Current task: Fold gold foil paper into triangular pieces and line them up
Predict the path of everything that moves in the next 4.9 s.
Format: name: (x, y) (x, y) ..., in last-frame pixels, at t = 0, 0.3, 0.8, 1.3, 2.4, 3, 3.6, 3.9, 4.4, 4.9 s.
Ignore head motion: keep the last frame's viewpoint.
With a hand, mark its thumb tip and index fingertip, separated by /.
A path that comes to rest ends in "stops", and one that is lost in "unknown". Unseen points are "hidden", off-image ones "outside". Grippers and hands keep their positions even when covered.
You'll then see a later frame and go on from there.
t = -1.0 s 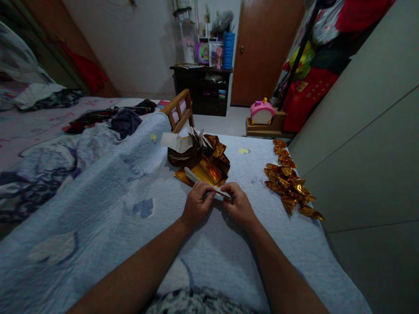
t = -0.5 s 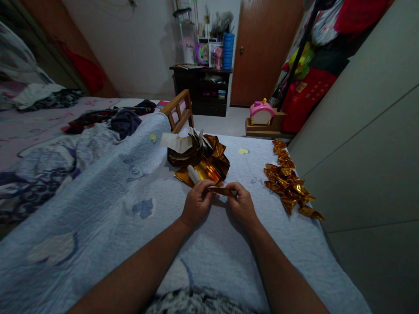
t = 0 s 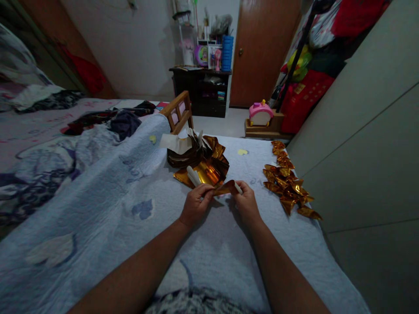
gold foil paper sheet: (224, 188) (222, 188) (222, 189) (220, 197) (220, 199) (223, 202) (224, 206) stops
left hand: (213, 191)/(216, 192) (212, 189)/(215, 191) (212, 190)/(214, 189) (215, 197)/(216, 192) (213, 198)/(217, 198) (217, 200)/(219, 198) (218, 205)/(221, 203) (219, 202)/(219, 204) (217, 201)/(216, 204) (214, 199)/(215, 202)

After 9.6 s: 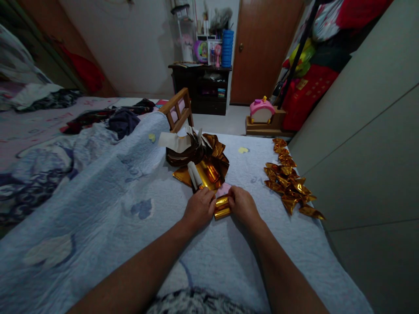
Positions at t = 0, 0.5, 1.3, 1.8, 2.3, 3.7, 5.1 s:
left hand: (214, 199)/(215, 202) (215, 200)/(216, 199) (215, 201)/(218, 199) (224, 206)/(225, 203) (224, 211)/(224, 206) (220, 230)/(225, 208) (226, 222)/(230, 216)
right hand: (231, 198)/(228, 197) (231, 197)/(228, 197) (231, 195)/(228, 196) (230, 195)/(228, 195) (229, 196)/(228, 197) (223, 208)/(227, 199) (231, 199)/(229, 202)

